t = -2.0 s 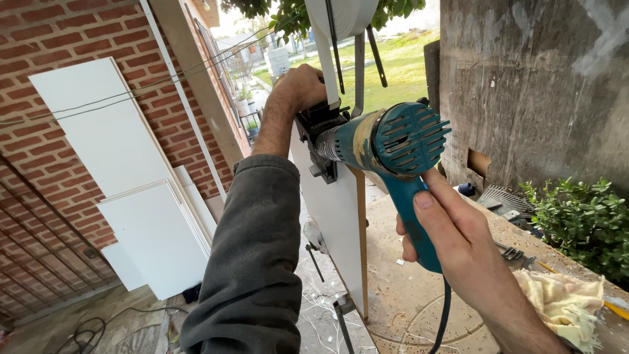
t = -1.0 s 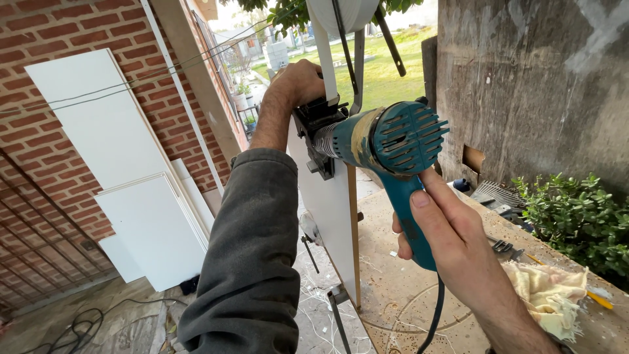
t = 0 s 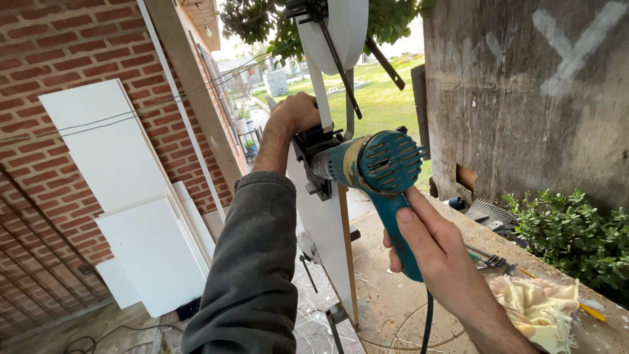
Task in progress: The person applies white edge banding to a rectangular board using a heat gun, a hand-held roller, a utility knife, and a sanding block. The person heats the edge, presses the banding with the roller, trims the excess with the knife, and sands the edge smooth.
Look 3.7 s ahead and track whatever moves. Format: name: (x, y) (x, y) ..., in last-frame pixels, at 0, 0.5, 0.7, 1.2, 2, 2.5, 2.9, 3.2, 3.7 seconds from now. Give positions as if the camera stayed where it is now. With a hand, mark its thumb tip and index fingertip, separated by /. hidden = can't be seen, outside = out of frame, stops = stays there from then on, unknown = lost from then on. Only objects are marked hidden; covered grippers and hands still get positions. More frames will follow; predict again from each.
left hand: (327, 117)/(322, 108) (328, 117)/(322, 108) (329, 118)/(324, 109) (328, 117)/(323, 107) (330, 113)/(324, 104) (327, 108)/(322, 91) (331, 115)/(323, 113) stops
right hand: (402, 212)/(383, 186) (404, 213)/(389, 181) (406, 213)/(389, 183) (410, 215)/(393, 182) (411, 216)/(395, 185) (413, 218)/(397, 186) (413, 222)/(397, 192) stops

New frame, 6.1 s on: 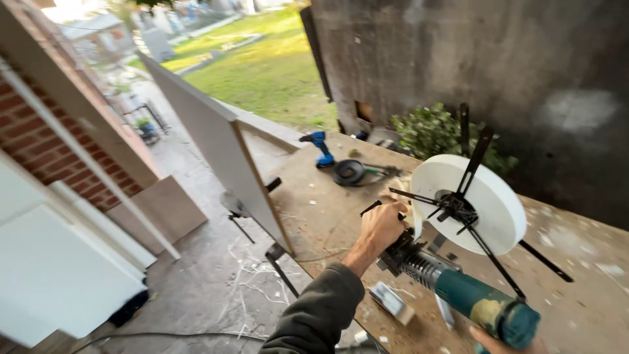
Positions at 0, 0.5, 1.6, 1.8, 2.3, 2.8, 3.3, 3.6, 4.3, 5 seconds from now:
teal heat-gun edge bander with white tape reel: (447, 282) (532, 333) outside outside outside hidden hidden hidden hidden hidden
teal edge banding end trimmer: hidden outside outside outside outside (355, 274) (219, 127) (246, 67) (221, 77) (190, 88)
left hand: (407, 224)/(406, 211) (485, 249)/(486, 244) outside outside outside (377, 292)/(381, 270) (230, 126)/(223, 108) (235, 89)/(241, 50) (211, 88)/(226, 60) (221, 124)/(224, 89)
right hand: (480, 334)/(494, 318) outside outside outside outside (421, 270)/(429, 255) (247, 151)/(276, 89) (232, 40)/(256, 60) (223, 48)/(242, 75) (231, 139)/(219, 58)

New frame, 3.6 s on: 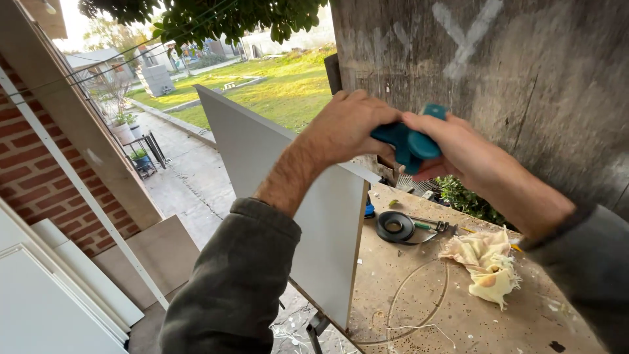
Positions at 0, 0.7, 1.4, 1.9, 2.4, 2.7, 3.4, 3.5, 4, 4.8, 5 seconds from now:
teal edge banding end trimmer: (410, 141) (374, 149) (362, 162) (364, 168) (362, 172) (366, 172) (271, 166) (248, 169) (222, 137) (210, 94) (209, 86)
left hand: (386, 162)/(403, 123) (362, 159)/(375, 129) (362, 200)/(358, 159) (360, 205)/(363, 164) (357, 208)/(358, 165) (355, 208)/(364, 161) (282, 196)/(288, 158) (259, 189)/(267, 164) (198, 135)/(228, 122) (207, 87)/(249, 90) (210, 84)/(249, 86)
right hand: (412, 114)/(406, 132) (379, 118)/(376, 145) (382, 220)/(391, 131) (372, 204)/(378, 148) (371, 215)/(383, 144) (378, 209)/(390, 142) (279, 189)/(238, 149) (254, 197)/(215, 165) (240, 161)/(227, 131) (230, 116)/(229, 92) (225, 109)/(227, 86)

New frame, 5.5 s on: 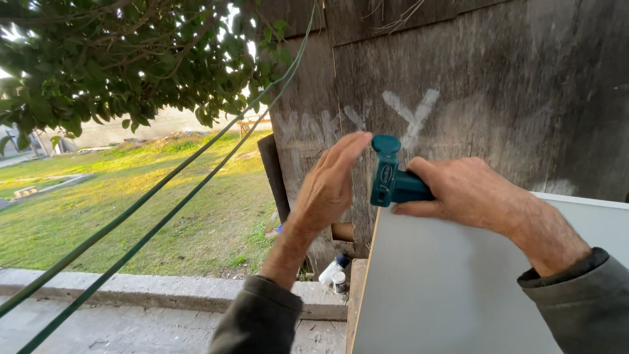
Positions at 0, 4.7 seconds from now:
left hand: (344, 161)/(356, 133) outside
right hand: (398, 213)/(419, 187) (590, 353)/(576, 337)

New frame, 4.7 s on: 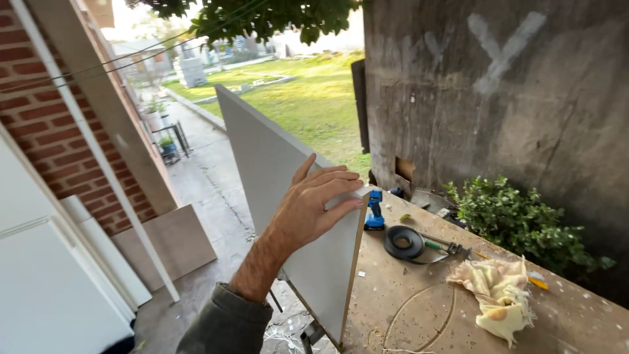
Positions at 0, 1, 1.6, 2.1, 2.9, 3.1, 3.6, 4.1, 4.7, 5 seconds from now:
gray utility knife: hidden (454, 176) (456, 179) (438, 157) (404, 140) (409, 143) (411, 143) (410, 145) (404, 145) (398, 144)
left hand: (358, 207)/(359, 189) (364, 205)/(361, 180) (365, 207)/(365, 177) (364, 205)/(363, 177) stops
right hand: (535, 345)/(541, 332) (413, 195)/(414, 170) (412, 195)/(413, 172) (401, 184)/(403, 165) (387, 170)/(386, 159) (387, 175)/(388, 161) (390, 176)/(389, 162) (389, 177)/(385, 163) (386, 176)/(383, 163) (382, 175)/(379, 162)

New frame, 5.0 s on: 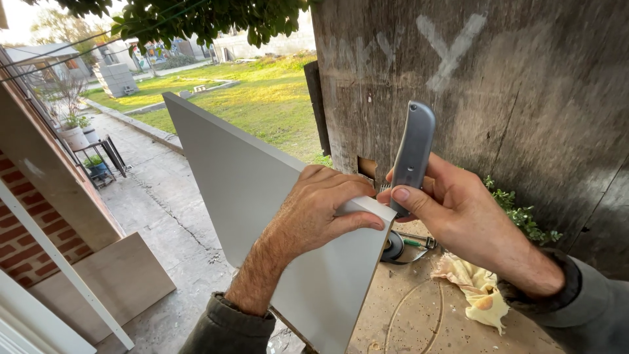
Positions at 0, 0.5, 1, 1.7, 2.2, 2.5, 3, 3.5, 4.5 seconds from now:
gray utility knife: (412, 157) (394, 154) (379, 147) (368, 149) (342, 138) (360, 148) (377, 158) (341, 145) (324, 138)
left hand: (376, 227)/(371, 197) (377, 230)/(370, 199) (371, 229)/(357, 193) (352, 223)/(338, 190) (356, 222)/(343, 181) (356, 223)/(345, 189) (355, 222)/(341, 189) (355, 222)/(345, 184) (358, 225)/(334, 182)
right hand: (399, 193)/(389, 177) (390, 190)/(381, 177) (375, 186)/(371, 180) (366, 182)/(363, 180) (344, 168)/(347, 169) (352, 171)/(359, 176) (374, 191)/(381, 184) (341, 176)/(359, 170) (326, 164)/(346, 170)

